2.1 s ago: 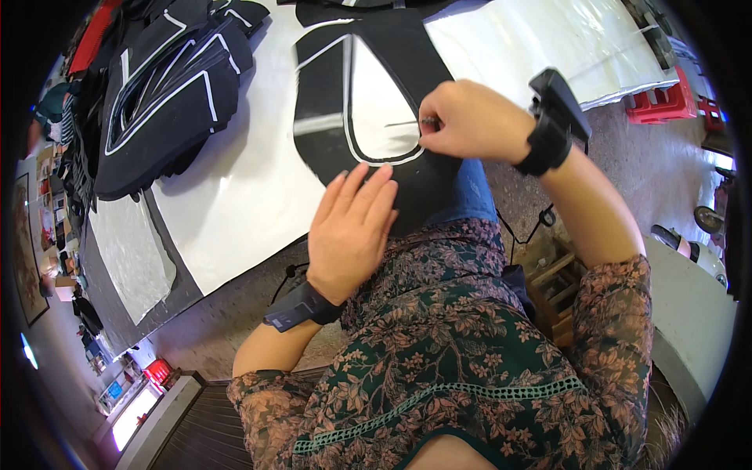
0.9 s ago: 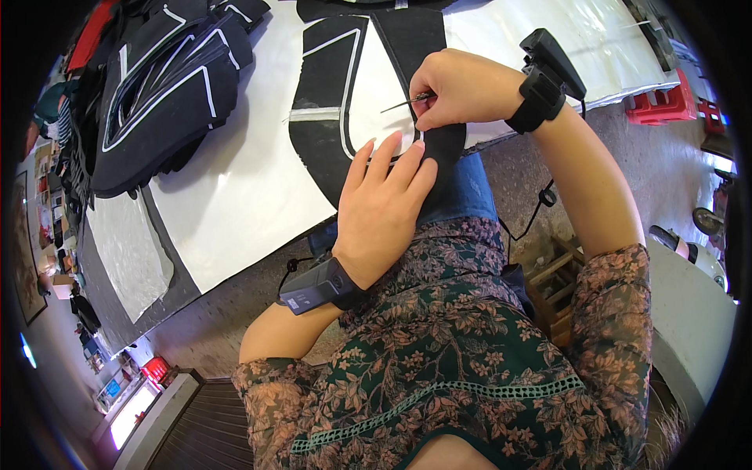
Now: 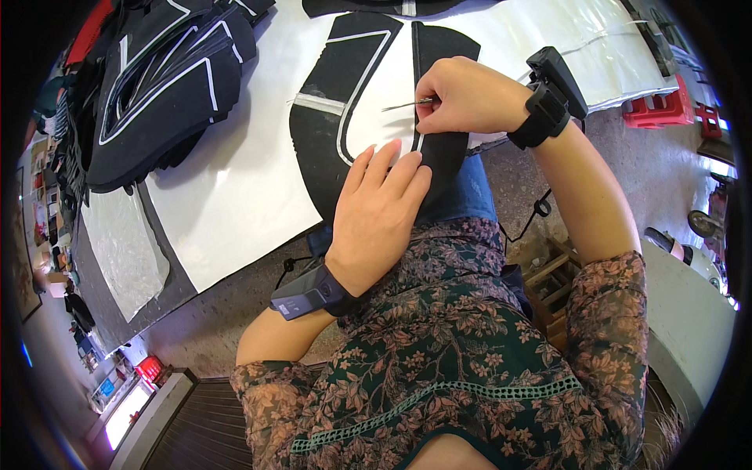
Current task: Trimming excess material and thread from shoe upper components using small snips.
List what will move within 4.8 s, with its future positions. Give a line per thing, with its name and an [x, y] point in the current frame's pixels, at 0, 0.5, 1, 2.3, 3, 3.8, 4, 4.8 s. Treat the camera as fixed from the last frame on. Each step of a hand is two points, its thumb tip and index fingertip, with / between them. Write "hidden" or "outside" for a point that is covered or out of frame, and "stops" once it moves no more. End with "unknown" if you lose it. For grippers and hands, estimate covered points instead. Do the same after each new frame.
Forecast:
black U-shaped shoe upper: [317, 135] [310, 133] [311, 132] [307, 148] [305, 148] [308, 144] stops
small metal thread snips: [417, 102] [417, 118] [421, 99] [437, 103] [435, 96] [450, 74] [464, 67] [489, 120]
long thin white tape: [419, 137] [415, 148] [417, 138] [427, 137] [425, 132] [437, 104] [442, 98] [471, 101]
left hand: [403, 195]/[422, 172] [394, 199]/[416, 174] [397, 200]/[418, 175] [398, 206]/[415, 182] [414, 188]/[425, 168] [431, 148]/[439, 137] [433, 145]/[436, 133] [430, 120]/[441, 109]
right hand: [428, 124]/[435, 112] [424, 133]/[437, 121] [426, 124]/[439, 115] [440, 129]/[449, 120] [437, 115]/[448, 109] [446, 99]/[458, 92] [455, 91]/[467, 85] [495, 114]/[489, 103]

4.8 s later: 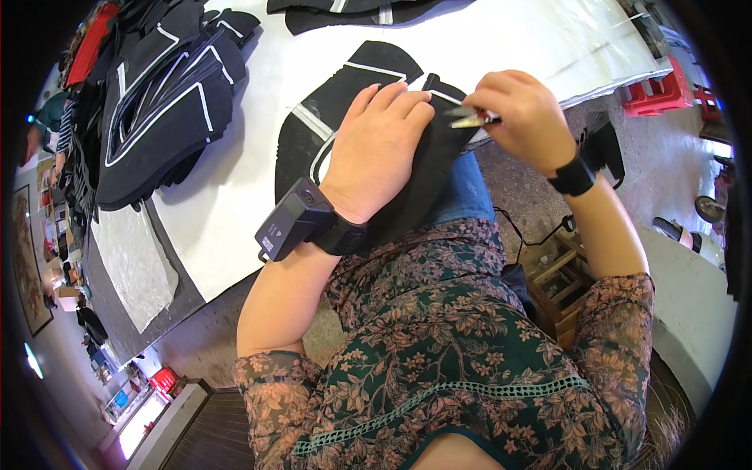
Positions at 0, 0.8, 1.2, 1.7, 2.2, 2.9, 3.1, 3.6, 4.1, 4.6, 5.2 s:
black U-shaped shoe upper: [298, 155] [299, 156] [298, 153] [375, 223] [304, 183] [65, 157] hidden hidden hidden hidden hidden
black U-shaped shoe upper: hidden outside outside outside outside outside outside outside outside [382, 157] [397, 172]
small metal thread snips: [475, 120] [483, 130] [482, 120] [486, 58] [479, 60] [471, 70] [482, 72] [469, 81] [465, 82] [490, 63] [548, 41]
long thin white tape: [456, 102] [567, 41] stops
left hand: [415, 125]/[425, 113] [452, 161]/[450, 110] [454, 165]/[462, 118] [340, 164]/[323, 131] [286, 209]/[266, 207] [71, 169]/[63, 166] [124, 105]/[117, 102] [388, 14]/outside outside [334, 200]/[348, 179] [346, 209]/[348, 183]
right hand: [481, 113]/[473, 102] [481, 134]/[507, 133] [484, 116]/[504, 123] [486, 60]/[484, 77] [470, 68]/[477, 73] [464, 78]/[473, 79] [469, 81]/[479, 79] [455, 85]/[467, 83] [453, 87]/[464, 85] [471, 66]/[466, 75] [534, 49]/[539, 42]

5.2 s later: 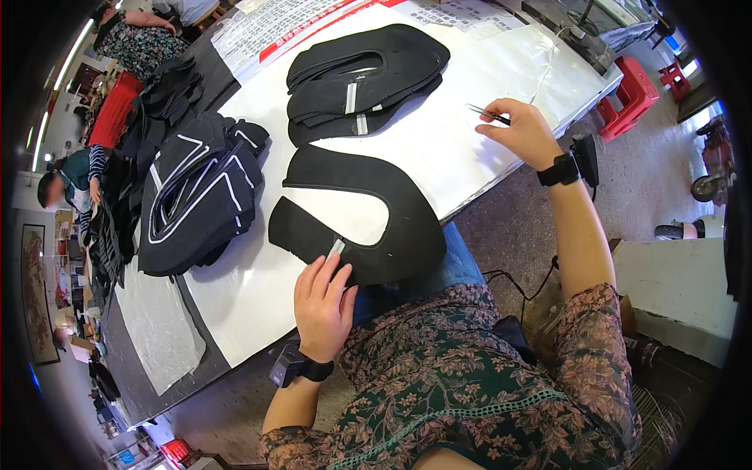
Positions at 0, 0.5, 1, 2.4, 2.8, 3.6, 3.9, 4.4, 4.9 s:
black U-shaped shoe upper: [382, 256] [391, 255] [383, 183] [383, 183] [418, 253] stops
small metal thread snips: [491, 115] [438, 147] [346, 249] [379, 159] [326, 187] [328, 227] [327, 228] [320, 216] [323, 213]
long thin white tape: [529, 100] [453, 154] [331, 253] [359, 186] [323, 220] [334, 248] [334, 249] [333, 242] [330, 235]
left hand: [350, 290]/[348, 269] [368, 290]/[358, 260] [330, 273]/[295, 252] [334, 270]/[322, 256] [376, 287]/[358, 258] unknown
right hand: [481, 127]/[485, 118] [441, 148]/[447, 146] [343, 258]/[349, 251] [367, 173]/[372, 165] [333, 196]/[332, 188] [344, 229]/[345, 224] [342, 230]/[343, 224] [336, 218]/[336, 210] [336, 219]/[338, 205]

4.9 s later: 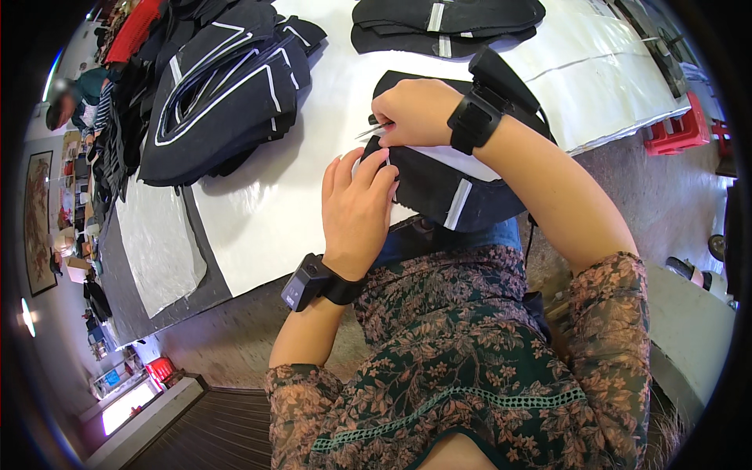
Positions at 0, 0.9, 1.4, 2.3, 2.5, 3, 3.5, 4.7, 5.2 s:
black U-shaped shoe upper: [484, 200] [521, 148] [527, 150] [502, 131] [502, 127] [506, 117] [492, 112] stops
small metal thread snips: [377, 129] [453, 192] [443, 198] [446, 194] [445, 194] [463, 175] [461, 161] hidden hidden
long thin white tape: [388, 155] [428, 163] [428, 162] [411, 168] [413, 165] [435, 167] [438, 171] hidden hidden
left hand: [389, 185]/[392, 172] [387, 183]/[391, 169] [383, 186]/[392, 153] [376, 198]/[370, 174] [391, 195]/[394, 170] [420, 200]/[420, 179] [420, 202]/[419, 187] [419, 201]/[419, 188] unknown
right hand: [392, 139]/[396, 124] [465, 190]/[450, 174] [449, 218]/[447, 176] [463, 214]/[431, 166] [462, 214]/[429, 167] [463, 194]/[459, 160] [463, 172]/[473, 167] unknown

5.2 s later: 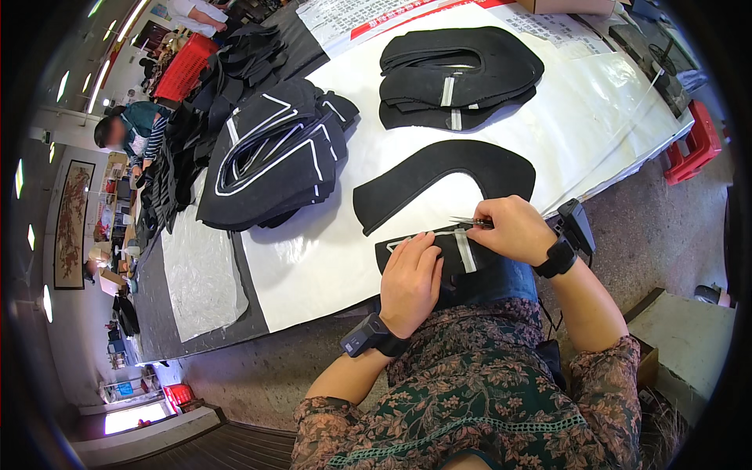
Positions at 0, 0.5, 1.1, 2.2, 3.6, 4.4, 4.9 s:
black U-shaped shoe upper: [495, 176] [496, 176] [497, 179] [490, 245] [495, 237] [500, 230] [495, 246]
small metal thread snips: hidden [473, 220] [474, 220] [482, 211] [487, 199] [486, 196] [481, 209]
long thin white tape: hidden [456, 231] [457, 233] [471, 228] [482, 217] [485, 215] [475, 227]

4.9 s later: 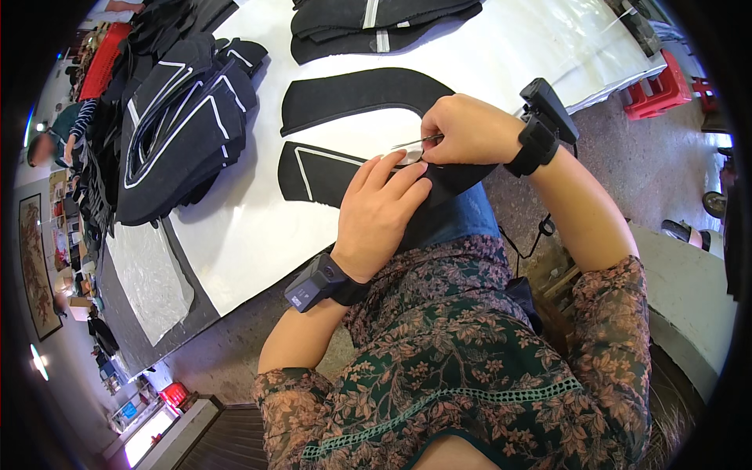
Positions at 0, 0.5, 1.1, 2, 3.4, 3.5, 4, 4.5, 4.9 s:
black U-shaped shoe upper: [444, 182] [441, 192] [447, 188] [445, 191] [337, 189] [334, 189] [334, 188] [337, 186] [327, 180]
small metal thread snips: [423, 140] [424, 147] [424, 131] [427, 128] [410, 162] [409, 163] [412, 157] [411, 134] [417, 144]
long thin white tape: [418, 162] [418, 169] [423, 156] [427, 158] [405, 183] [405, 183] [411, 177] [418, 162] [418, 165]
left hand: [409, 195]/[424, 181] [402, 203]/[416, 191] [412, 199]/[426, 182] [411, 200]/[425, 185] [403, 223]/[406, 206] [406, 224]/[409, 207] [409, 215]/[414, 199] [417, 209]/[423, 190] [411, 213]/[417, 195]
right hand: [431, 155]/[435, 144] [430, 157]/[438, 146] [435, 148]/[439, 138] [436, 150]/[439, 140] [417, 176]/[425, 168] [417, 176]/[424, 168] [423, 166]/[427, 157] [422, 152]/[426, 141] [426, 158]/[432, 147]

